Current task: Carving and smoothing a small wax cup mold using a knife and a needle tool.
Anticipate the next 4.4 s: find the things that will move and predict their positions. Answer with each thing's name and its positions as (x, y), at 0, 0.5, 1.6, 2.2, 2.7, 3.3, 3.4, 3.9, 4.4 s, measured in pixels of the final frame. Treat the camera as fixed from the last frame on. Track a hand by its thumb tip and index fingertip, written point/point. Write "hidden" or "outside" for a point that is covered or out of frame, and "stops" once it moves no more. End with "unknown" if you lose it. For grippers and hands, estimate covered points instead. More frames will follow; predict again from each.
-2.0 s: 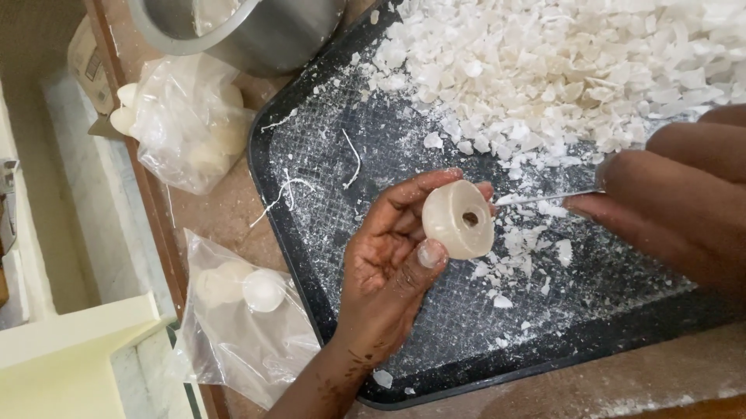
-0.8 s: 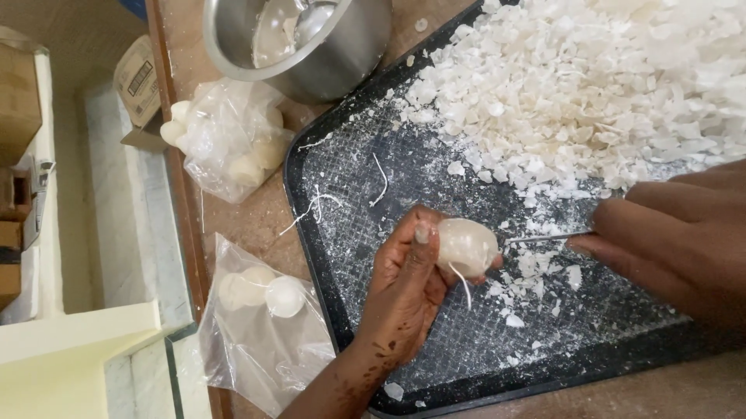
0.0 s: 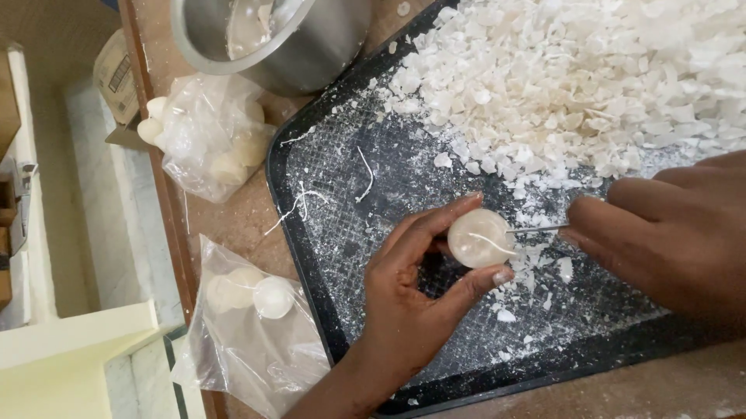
small translucent wax cup: (480, 239) (473, 230) (512, 296) (498, 278) (487, 268) (487, 271) (487, 274) (487, 243) (487, 260)
knife with blue and black handle: (550, 228) (542, 226) (565, 298) (557, 282) (547, 274) (548, 267) (547, 266) (548, 234) (537, 248)
left hand: (505, 274)/(477, 202) (494, 258)/(469, 198) (501, 298)/(520, 272) (508, 309)/(524, 253) (501, 304)/(506, 231) (522, 317)/(503, 230) (528, 317)/(498, 244) (501, 287)/(473, 193) (491, 274)/(487, 241)
right hand: (576, 261)/(571, 231) (595, 248)/(561, 209) (592, 300)/(588, 303) (585, 282)/(606, 288) (569, 280)/(613, 294) (561, 270)/(603, 286) (564, 265)/(614, 282) (573, 250)/(584, 242) (570, 254)/(605, 266)

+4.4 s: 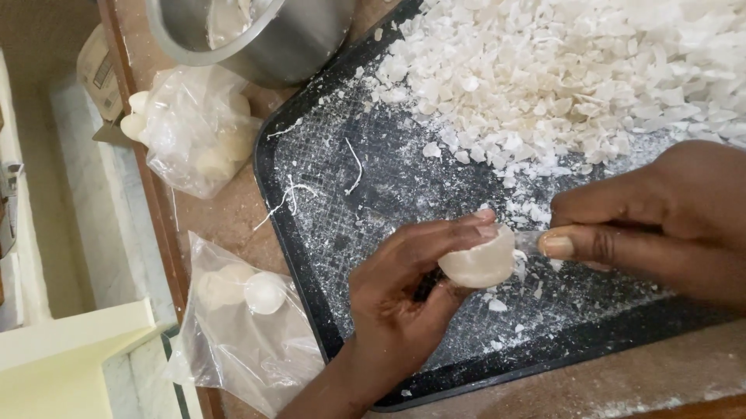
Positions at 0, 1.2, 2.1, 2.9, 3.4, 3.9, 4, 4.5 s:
small translucent wax cup: (479, 258) (478, 248) (454, 223) (481, 259) (453, 235) (477, 232) (477, 234) (478, 242)
knife with blue and black handle: (532, 242) (535, 242) (534, 219) (524, 207) (536, 220) (541, 210) (540, 216) (546, 232)
left hand: (484, 272)/(478, 239) (487, 282)/(475, 201) (460, 235)/(442, 190) (482, 270)/(474, 232) (449, 234)/(437, 208) (491, 271)/(469, 196) (493, 276)/(469, 199) (499, 284)/(487, 201)
right hand: (565, 248)/(601, 260) (555, 245)/(598, 257) (578, 220)/(607, 240) (566, 221)/(581, 234) (577, 252)/(566, 223) (601, 234)/(553, 192) (607, 237)/(552, 197) (615, 252)/(555, 219)

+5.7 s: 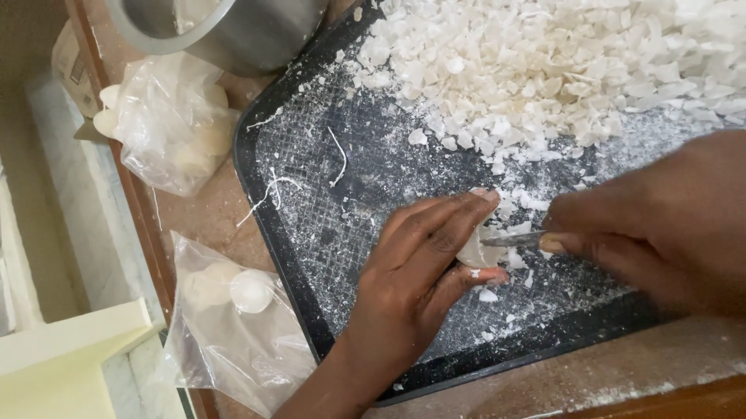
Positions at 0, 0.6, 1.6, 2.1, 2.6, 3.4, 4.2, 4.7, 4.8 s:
small translucent wax cup: (477, 247) (472, 236) (463, 240) (481, 250) (479, 235) (475, 241) (472, 227) (490, 242) (489, 248)
knife with blue and black handle: (527, 240) (536, 232) (546, 221) (543, 251) (549, 241) (545, 242) (550, 198) (560, 222) (556, 227)
left hand: (503, 278)/(493, 199) (457, 254)/(463, 191) (427, 252)/(445, 162) (481, 287)/(470, 217) (485, 311)/(457, 167) (497, 288)/(470, 226) (464, 255)/(472, 177) (502, 286)/(490, 194) (497, 284)/(489, 200)
right hand: (564, 255)/(570, 257) (613, 253)/(549, 215) (561, 233)/(593, 240) (654, 259)/(645, 254) (588, 255)/(585, 257) (578, 254)/(605, 265) (615, 221)/(562, 179) (588, 231)/(573, 212) (588, 244)/(601, 249)

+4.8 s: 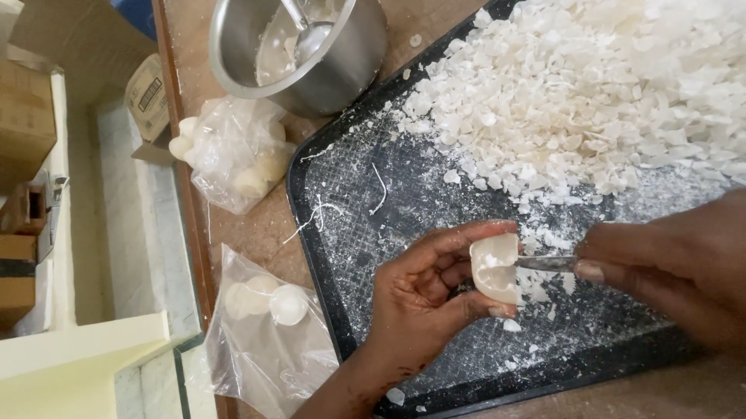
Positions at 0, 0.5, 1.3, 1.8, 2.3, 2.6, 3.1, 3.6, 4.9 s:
small translucent wax cup: (495, 267) (505, 271) (450, 269) (444, 277) (443, 276) (433, 267) (459, 252) (483, 260) (505, 264)
knife with blue and black handle: (557, 264) (558, 253) (545, 232) (555, 231) (540, 231) (527, 226) (576, 218) (573, 235) (591, 249)
left hand: (501, 298)/(497, 227) (520, 306)/(504, 229) (456, 310)/(459, 230) (454, 320)/(456, 238) (446, 310)/(460, 221) (426, 294)/(452, 222) (435, 267)/(465, 197) (470, 288)/(486, 214) (486, 293)/(499, 233)
right hand: (586, 280)/(599, 287) (580, 271)/(586, 269) (581, 269)/(570, 232) (581, 269)/(587, 239) (579, 263)/(553, 214) (610, 264)/(526, 211) (603, 243)/(606, 220) (614, 258)/(637, 267) (625, 292)/(630, 269)

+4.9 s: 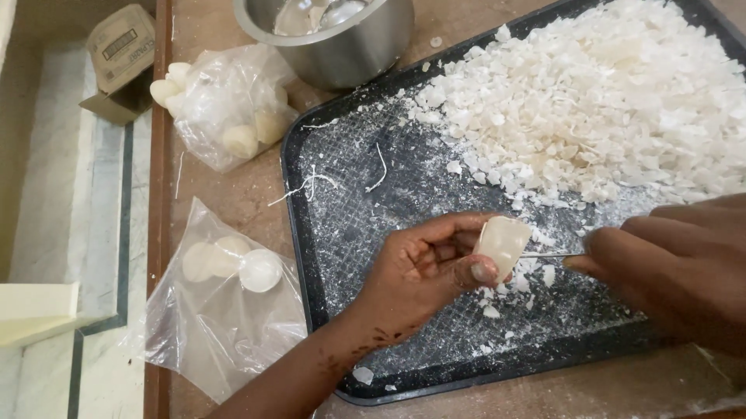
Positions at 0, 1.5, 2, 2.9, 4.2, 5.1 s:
small translucent wax cup: (501, 247) (483, 235) (505, 255) (512, 234) (488, 241) (447, 219)
knife with blue and black handle: (564, 255) (559, 231) (551, 254) (547, 254) (541, 255) (533, 219)
left hand: (485, 267)/(497, 221) (469, 243)/(497, 210) (512, 282)/(518, 224) (502, 255)/(492, 182) (494, 250)/(500, 201) (434, 241)/(479, 210)
right hand: (588, 294)/(593, 276) (574, 259)/(583, 229) (580, 270)/(595, 281) (575, 278)/(578, 277) (569, 275)/(582, 282) (582, 251)/(534, 209)

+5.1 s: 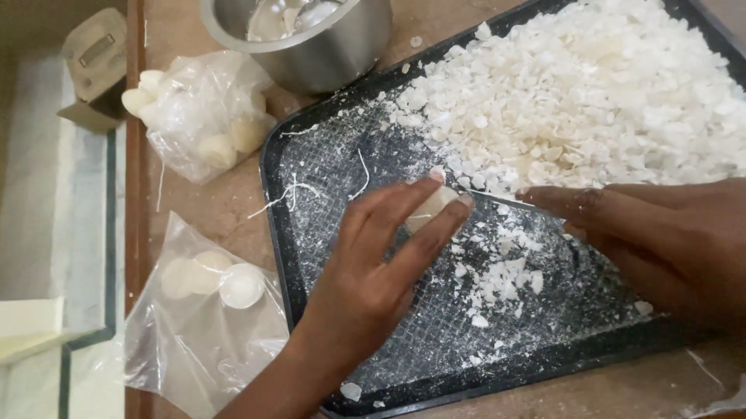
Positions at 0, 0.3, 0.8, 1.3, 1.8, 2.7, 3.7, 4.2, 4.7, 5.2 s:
small translucent wax cup: (431, 209) (392, 197) (355, 187) (362, 196) (387, 227) (439, 278) (468, 252) (455, 261) stops
knife with blue and black handle: (525, 206) (581, 315) (519, 238) (586, 148) (532, 190) (527, 193) (554, 185) (633, 184) (732, 287) (621, 275)
left hand: (420, 233)/(463, 199) (400, 221)/(402, 168) (342, 201)/(357, 163) (350, 200)/(369, 163) (386, 225)/(404, 194) (447, 257)/(442, 242) (484, 285)/(490, 222) (465, 302)/(474, 232) (455, 298)/(466, 233) (454, 299)/(463, 238)
right hand: (576, 238)/(525, 195) (628, 322)/(606, 302) (569, 270)/(545, 247) (606, 161)/(609, 147) (566, 230)/(519, 178) (551, 218)/(509, 175) (607, 216)/(594, 184) (702, 239)/(648, 175) outside/(696, 239) (687, 312)/(677, 294)

